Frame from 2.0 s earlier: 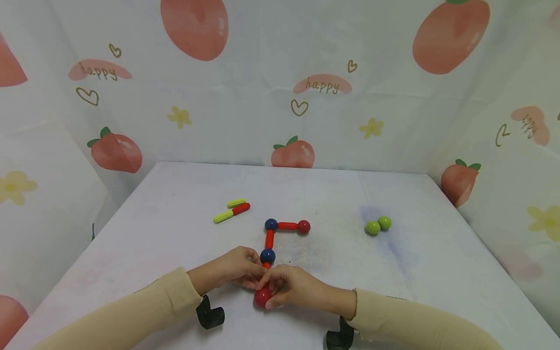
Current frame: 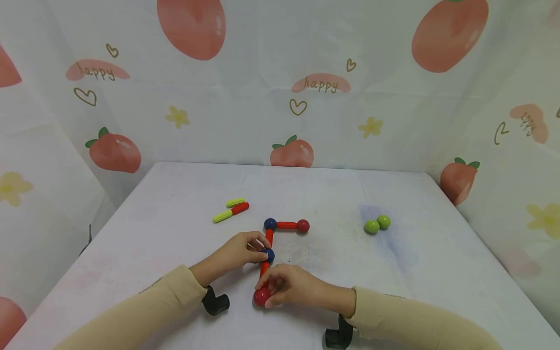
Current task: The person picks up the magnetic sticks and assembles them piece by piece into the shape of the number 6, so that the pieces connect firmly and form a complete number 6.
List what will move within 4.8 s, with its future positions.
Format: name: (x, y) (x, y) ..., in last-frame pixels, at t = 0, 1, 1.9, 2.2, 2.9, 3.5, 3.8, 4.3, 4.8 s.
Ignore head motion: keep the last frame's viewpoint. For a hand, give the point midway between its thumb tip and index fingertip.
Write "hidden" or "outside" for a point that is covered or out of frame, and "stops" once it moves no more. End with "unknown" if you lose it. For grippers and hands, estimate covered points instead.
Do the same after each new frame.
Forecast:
yellow-green magnetic stick: (222, 216) (222, 216) (223, 217) (223, 219) (266, 215) (287, 253) stops
left hand: (265, 256) (223, 204) (227, 213) (227, 213) (272, 208) (295, 255) (294, 258) (285, 231) (264, 241)

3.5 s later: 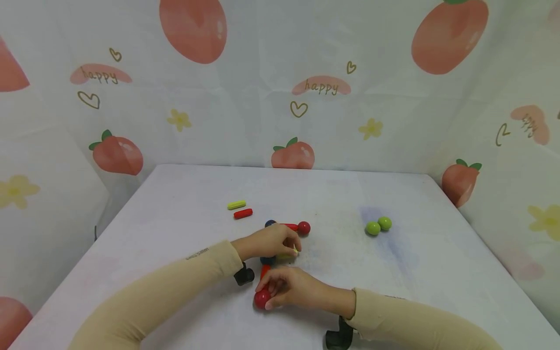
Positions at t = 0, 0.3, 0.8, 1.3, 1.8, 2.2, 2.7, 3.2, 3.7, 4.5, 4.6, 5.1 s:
left hand: (296, 256) (295, 260) (285, 233) (265, 243) (266, 257) (266, 257) (266, 256) (266, 256) (265, 256) (265, 256) (265, 256) (257, 227)
right hand: (259, 303) (259, 303) (259, 303) (259, 303) (259, 303) (261, 295) (282, 256) (284, 262) stops

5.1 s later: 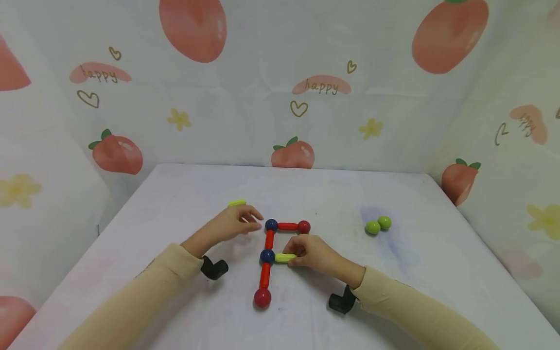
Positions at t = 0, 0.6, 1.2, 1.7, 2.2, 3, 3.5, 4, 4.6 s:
red magnetic stick: (244, 213) (244, 213) (272, 217) (295, 285) (297, 294) (297, 294) (297, 294) (297, 294) (292, 294)
left hand: (257, 227) (238, 215) (263, 223) (288, 287) (291, 296) (265, 256) stops
right hand: (284, 261) (284, 261) (284, 260) (286, 260) (286, 260) (284, 261) (285, 258) (288, 284) (283, 300)

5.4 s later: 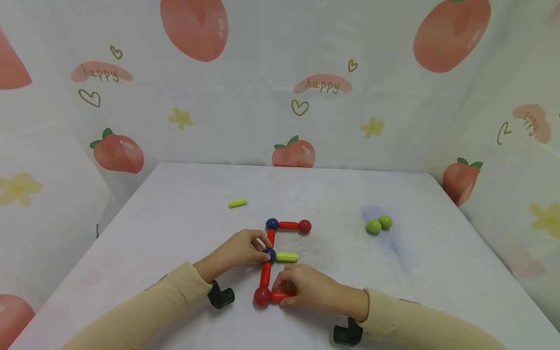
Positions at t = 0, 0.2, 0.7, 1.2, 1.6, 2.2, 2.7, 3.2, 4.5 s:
green magnetic ball: (374, 227) (374, 227) (374, 227) (374, 227) (374, 227) (374, 227) (372, 228) (365, 232) (315, 253)
right hand: (275, 303) (276, 303) (277, 303) (290, 277) (338, 218) (364, 214) (364, 225) (361, 234) (311, 256)

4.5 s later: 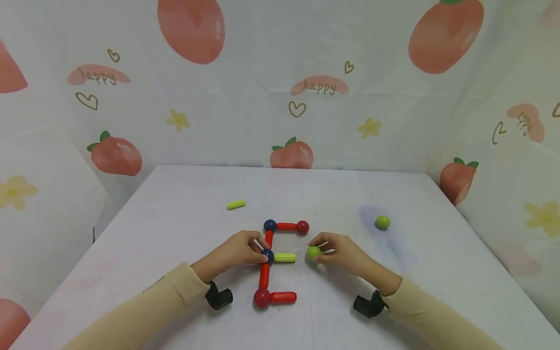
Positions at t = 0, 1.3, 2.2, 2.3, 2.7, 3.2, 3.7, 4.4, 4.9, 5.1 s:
yellow-green magnetic stick: (235, 205) (235, 205) (235, 205) (235, 205) (235, 205) (235, 205) (236, 205) (236, 204) (247, 202) (265, 209)
left hand: (265, 258) (264, 259) (264, 259) (264, 259) (264, 259) (264, 258) (241, 205) (230, 207) (242, 207) (258, 214)
right hand: (309, 256) (299, 260) stops

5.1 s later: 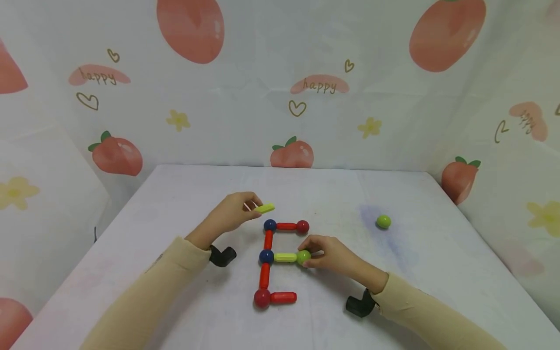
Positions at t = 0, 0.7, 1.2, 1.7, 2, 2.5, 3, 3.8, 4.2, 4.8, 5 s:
yellow-green magnetic stick: (265, 209) (300, 280) (302, 284) (301, 285) (301, 285) (301, 285) (301, 285) (301, 285) (301, 285) (306, 281) (309, 281)
left hand: (258, 214) (293, 285) (296, 288) (295, 286) (288, 260) (267, 256) stops
right hand: (299, 261) (300, 260) (299, 260) (299, 260) (299, 260) (298, 261) (297, 260) (297, 285) (298, 291) (300, 282) (302, 281)

